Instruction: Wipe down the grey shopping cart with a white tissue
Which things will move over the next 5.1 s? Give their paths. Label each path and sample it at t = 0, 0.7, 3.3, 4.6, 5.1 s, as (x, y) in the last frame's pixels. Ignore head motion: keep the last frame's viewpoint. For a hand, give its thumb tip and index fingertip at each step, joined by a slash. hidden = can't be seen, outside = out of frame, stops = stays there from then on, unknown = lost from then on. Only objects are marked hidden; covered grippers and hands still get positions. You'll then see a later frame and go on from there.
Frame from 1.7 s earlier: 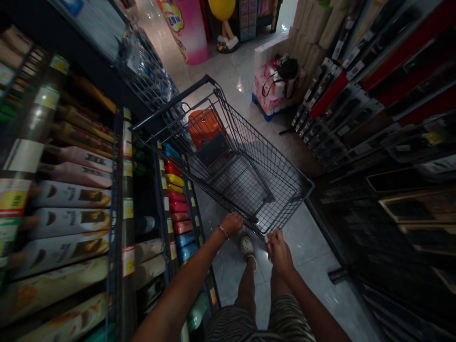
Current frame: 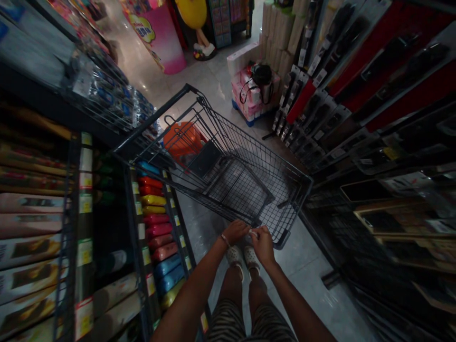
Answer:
grey wire shopping cart: (224, 171) (235, 151) (237, 142) (245, 144) (243, 147)
crumpled white tissue: (252, 231) (271, 219) hidden hidden hidden
left hand: (248, 237)/(249, 230) (239, 205)/(242, 199) (215, 171)/(216, 173) (299, 157)/(313, 153) (297, 159)/(313, 155)
right hand: (252, 233)/(249, 234) (273, 221)/(269, 218) unknown

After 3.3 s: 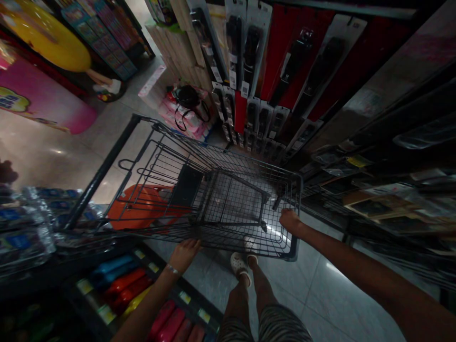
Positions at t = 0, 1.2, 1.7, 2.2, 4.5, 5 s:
grey wire shopping cart: (203, 193) (213, 195) (213, 195) (209, 194) (206, 194) (204, 200)
left hand: (197, 247)/(200, 245) (272, 176)/(282, 166) (271, 179)/(283, 168) (271, 180)/(283, 170) (262, 194)/(272, 180) (229, 253)/(233, 249)

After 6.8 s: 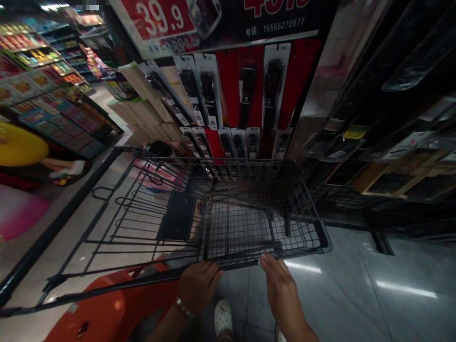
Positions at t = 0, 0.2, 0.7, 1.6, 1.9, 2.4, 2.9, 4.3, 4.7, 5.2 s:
grey wire shopping cart: (196, 217) (190, 214) (197, 205) (219, 222) (219, 223) (219, 225) (216, 228) (204, 224) (207, 225) (218, 226)
crumpled white tissue: (261, 261) (220, 259) (245, 238) (255, 229) (256, 230) (250, 230) (245, 235) (231, 236) (242, 236) (243, 233)
left hand: (219, 269)/(218, 272) (215, 260)/(216, 267) (226, 243)/(222, 249) (232, 241)/(234, 237) (232, 237)/(235, 233) (229, 242)/(235, 236) (226, 246)/(232, 241) (202, 247)/(203, 243) (202, 249)/(203, 243) (226, 256)/(230, 250)
right hand: (271, 274)/(255, 261) (235, 273)/(219, 258) (253, 246)/(244, 237) (257, 231)/(254, 231) (258, 232)/(256, 232) (254, 234)/(247, 234) (248, 237)/(243, 237) (234, 240)/(229, 239) (246, 237)/(242, 236) (248, 235)/(244, 235)

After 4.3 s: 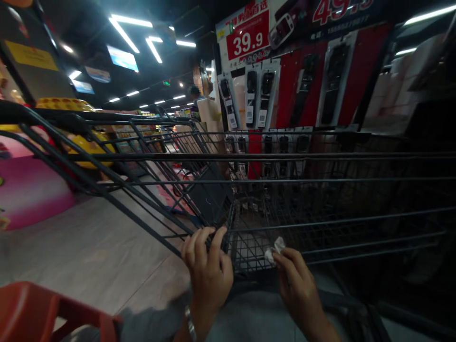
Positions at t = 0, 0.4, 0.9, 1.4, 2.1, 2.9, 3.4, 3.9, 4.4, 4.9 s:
grey wire shopping cart: (235, 195) (241, 196) (261, 206) (272, 199) (272, 207) (264, 205) (252, 204) (246, 202) (251, 204) (249, 205)
crumpled white tissue: (275, 251) (297, 264) (305, 245) (345, 237) (357, 253) (369, 244) (366, 258) (392, 248) (384, 242) hidden
left hand: (217, 249)/(226, 229) (217, 253)/(226, 230) (262, 296)/(281, 270) (282, 279)/(297, 265) (282, 271)/(288, 253) (272, 274)/(269, 258) (259, 277)/(259, 254) (239, 282)/(252, 255) (242, 281)/(256, 254) (234, 301)/(259, 267)
right hand: (282, 264)/(271, 256) (308, 271)/(297, 264) (318, 251)/(308, 250) (360, 247)/(351, 240) (365, 260)/(358, 251) (382, 250)/(375, 242) (377, 265)/(367, 256) (401, 251)/(395, 244) (396, 253)/(388, 247) unknown

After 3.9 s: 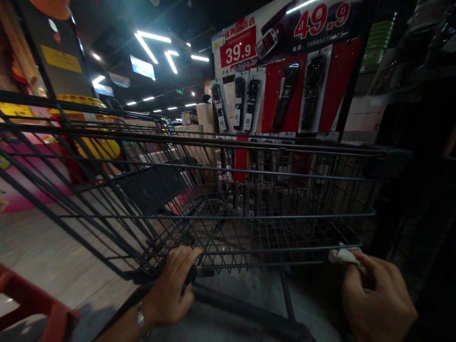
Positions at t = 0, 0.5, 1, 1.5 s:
grey wire shopping cart: (207, 198) (210, 200) (204, 198) (120, 153)
left hand: (184, 281)/(199, 252) (185, 280)/(200, 250) (162, 297)/(194, 261) (131, 161)/(56, 42)

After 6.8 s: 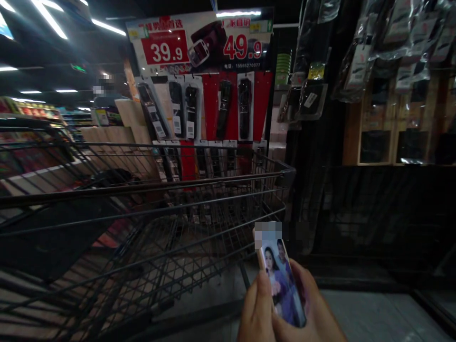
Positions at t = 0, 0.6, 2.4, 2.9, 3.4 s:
smartphone: (280, 276) (275, 301) (281, 308) (285, 308) (302, 306)
left hand: (261, 281)/(270, 273) (248, 274)/(269, 274) (250, 283)/(267, 283) (255, 285)/(271, 283) (275, 290)/(285, 288)
right hand: (269, 309)/(278, 262) outside/(281, 267) unknown

